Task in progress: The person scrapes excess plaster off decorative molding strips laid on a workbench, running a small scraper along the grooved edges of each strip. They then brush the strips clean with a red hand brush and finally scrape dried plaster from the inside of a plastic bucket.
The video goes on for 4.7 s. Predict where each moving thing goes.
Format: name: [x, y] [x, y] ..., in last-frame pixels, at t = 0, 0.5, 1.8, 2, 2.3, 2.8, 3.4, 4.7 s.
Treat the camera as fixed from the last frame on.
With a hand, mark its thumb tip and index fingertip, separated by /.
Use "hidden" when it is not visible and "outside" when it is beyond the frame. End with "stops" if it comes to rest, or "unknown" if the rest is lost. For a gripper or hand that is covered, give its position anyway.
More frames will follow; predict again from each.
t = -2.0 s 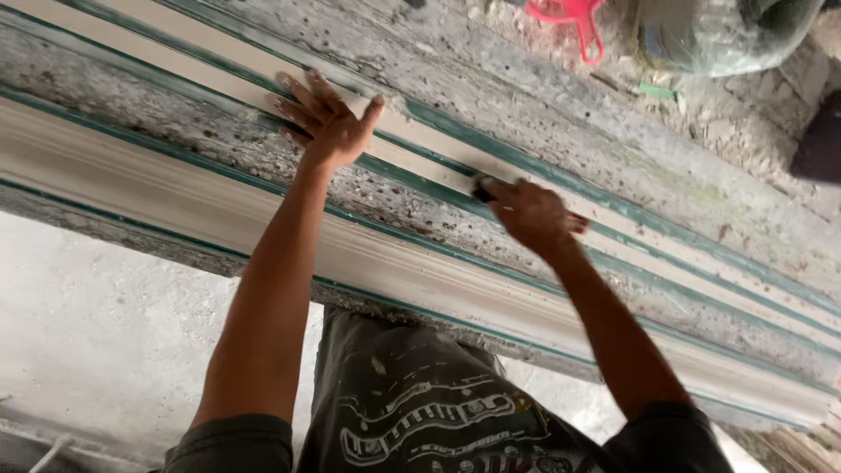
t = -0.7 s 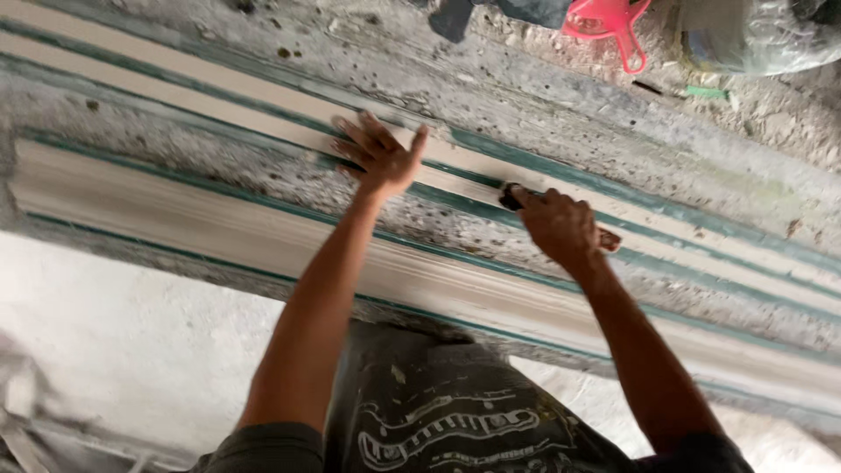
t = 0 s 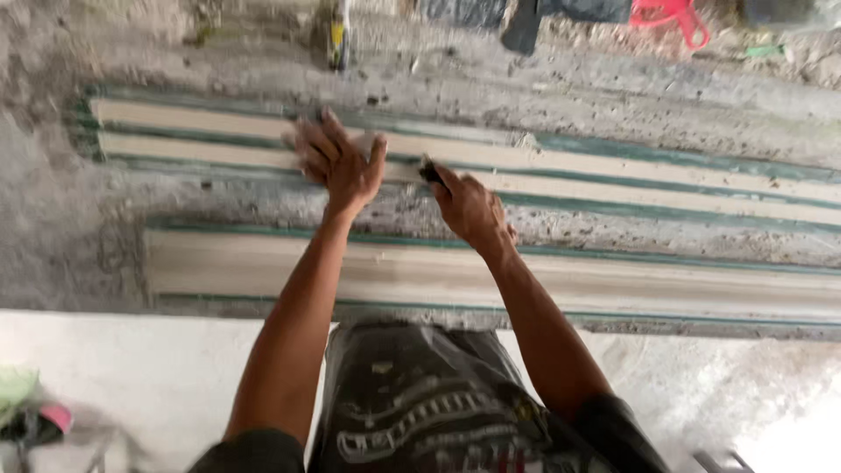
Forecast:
small scraper with black neck and red-tipped handle: [460, 200] [464, 202] [500, 206] [594, 218] [520, 209] [664, 220] [561, 171] [505, 152]
left hand: [379, 140]/[323, 112] [384, 149]/[320, 118] [371, 145]/[307, 115] [372, 150]/[308, 119] [365, 147]/[302, 119] [366, 141]/[298, 115] [379, 130]/[311, 102] [389, 112]/[329, 86]
right hand: [439, 184]/[440, 163] [454, 190]/[446, 179] [486, 191]/[469, 164] [582, 198]/[579, 181] [514, 196]/[509, 192] [647, 197]/[637, 180] [535, 181]/[520, 158] [461, 160]/[453, 140]

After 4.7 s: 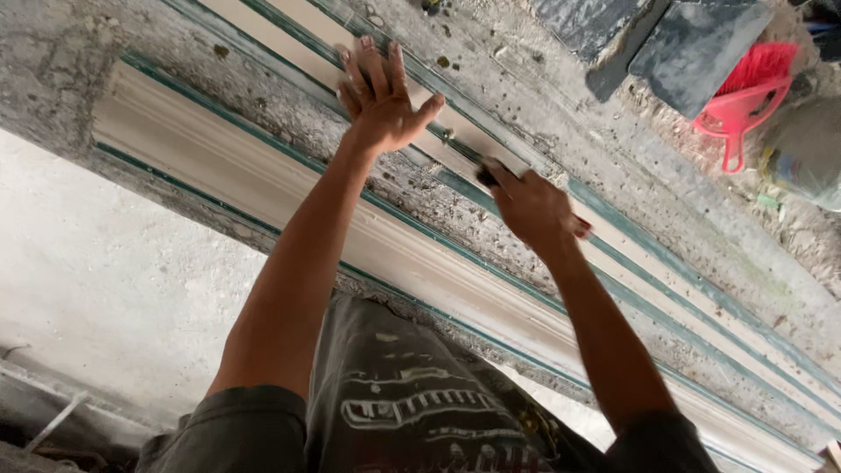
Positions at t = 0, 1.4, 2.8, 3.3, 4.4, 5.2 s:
small scraper with black neck and red-tipped handle: [526, 197] [477, 156] [515, 215] [478, 201] [592, 228] [629, 227]
left hand: [440, 104]/[393, 46] [435, 88]/[400, 44] [432, 104]/[393, 58] [425, 105]/[386, 58] [416, 117]/[370, 66] [430, 137]/[382, 56]
right hand: [483, 184]/[484, 161] [442, 151]/[444, 128] [481, 199]/[484, 171] [449, 181]/[442, 164] [564, 224]/[568, 211] [578, 216]/[580, 194]

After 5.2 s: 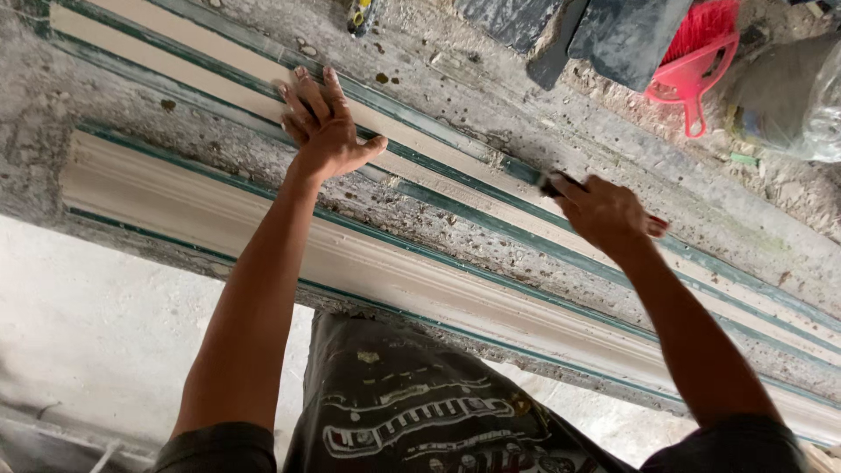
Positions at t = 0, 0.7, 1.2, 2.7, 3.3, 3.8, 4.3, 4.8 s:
small scraper with black neck and red-tipped handle: [597, 201] [497, 148] [535, 165] [518, 147] [517, 150] [542, 142] [497, 167] [606, 239]
left hand: [385, 143]/[323, 73] [389, 143]/[324, 65] [392, 143]/[330, 66] [408, 142]/[341, 67] [410, 141]/[346, 68] [408, 149]/[339, 79] [399, 158]/[324, 85] [390, 160]/[313, 83]
right hand: [544, 198]/[543, 176] [462, 154]/[457, 130] [501, 172]/[488, 144] [470, 144]/[468, 121] [470, 144]/[468, 120] [485, 143]/[495, 135] [472, 154]/[469, 136] [582, 223]/[584, 196]

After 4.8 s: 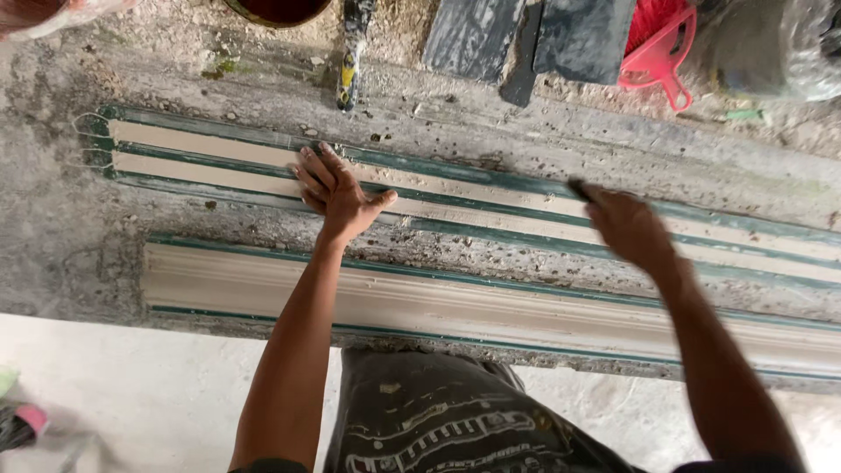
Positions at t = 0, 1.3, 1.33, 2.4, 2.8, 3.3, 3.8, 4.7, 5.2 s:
small scraper with black neck and red-tipped handle: [618, 218] [538, 418] [544, 427] [485, 242] [480, 231] [442, 214] [389, 201] [336, 186] [330, 182]
left hand: [396, 194]/[316, 146] [359, 212]/[338, 180] [358, 214]/[339, 183] [292, 171]/[221, 125] [310, 173]/[230, 125] [320, 166]/[239, 119] [320, 163]/[243, 114] [286, 135]/[248, 109] [204, 129]/[140, 93]
right hand: [590, 208]/[584, 182] [544, 411]/[536, 417] [549, 418]/[540, 423] [457, 243]/[448, 224] [448, 231]/[430, 210] [423, 223]/[410, 203] [378, 213]/[362, 192] [320, 197]/[301, 173] [315, 193]/[286, 168]

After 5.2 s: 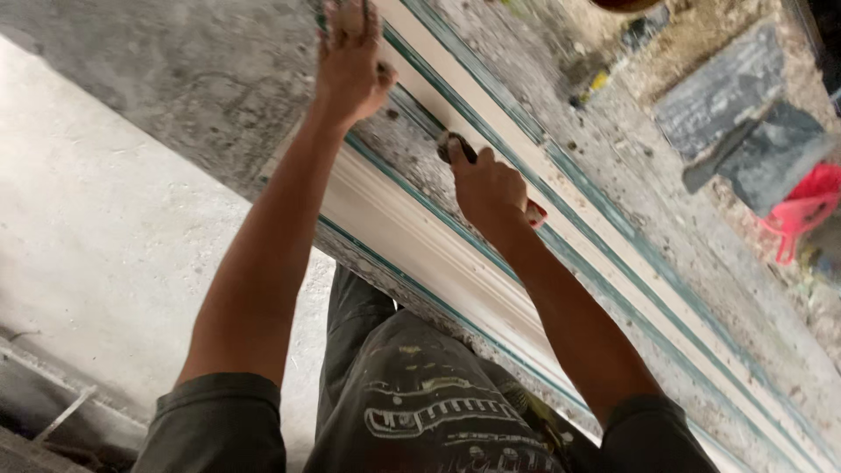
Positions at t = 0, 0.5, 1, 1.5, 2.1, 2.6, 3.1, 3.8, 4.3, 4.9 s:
small scraper with black neck and red-tipped handle: [488, 177] [522, 213] [492, 175] [455, 126] [456, 138] [406, 86] [390, 90] [388, 88] [584, 237] [601, 227]
left hand: [400, 54]/outside [388, 59]/outside [389, 56]/outside [363, 55]/outside [349, 35]/outside [347, 7]/outside outside outside [411, 56]/outside [448, 128]/[408, 39]
right hand: [467, 179]/[453, 139] [492, 203]/[484, 175] [459, 168]/[454, 144] [425, 123]/[416, 94] [422, 129]/[411, 102] [384, 81]/[364, 46] [362, 91]/[346, 41] [367, 97]/[353, 54] [574, 212]/[585, 204] [600, 205]/[605, 183]

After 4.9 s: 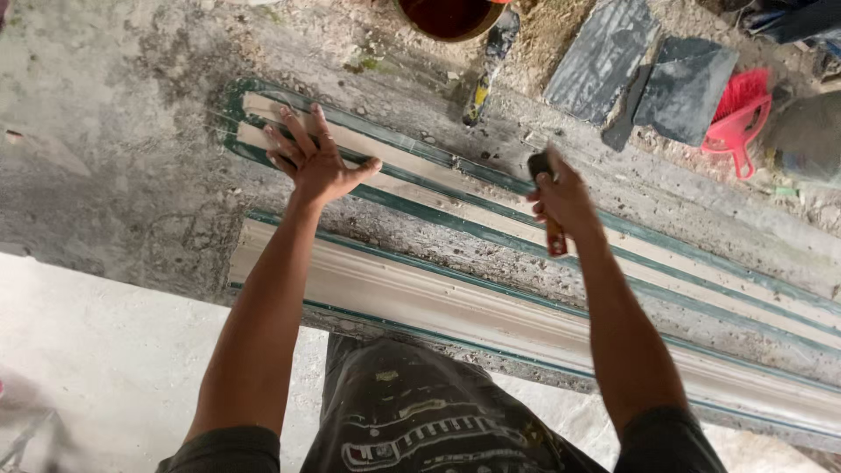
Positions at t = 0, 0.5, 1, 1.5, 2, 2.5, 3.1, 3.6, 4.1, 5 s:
small scraper with black neck and red-tipped handle: [548, 197] [656, 219] [493, 146] [581, 196] [542, 169] [451, 131] [462, 130] [482, 145] [476, 136] [412, 106]
left hand: [377, 165]/[312, 106] [374, 169]/[310, 112] [377, 167]/[313, 108] [382, 168]/[312, 103] [386, 170]/[318, 97] [388, 166]/[320, 95] [391, 166]/[323, 93] [394, 161]/[327, 87] [360, 143]/[281, 64] [351, 138]/[267, 70]
right hand: [537, 179]/[536, 156] [624, 212]/[615, 199] [465, 141]/[455, 117] [544, 198]/[540, 177] [504, 177]/[493, 155] [413, 135]/[410, 119] [428, 136]/[420, 125] [439, 150]/[437, 127] [431, 137]/[432, 116] [375, 110]/[379, 100]

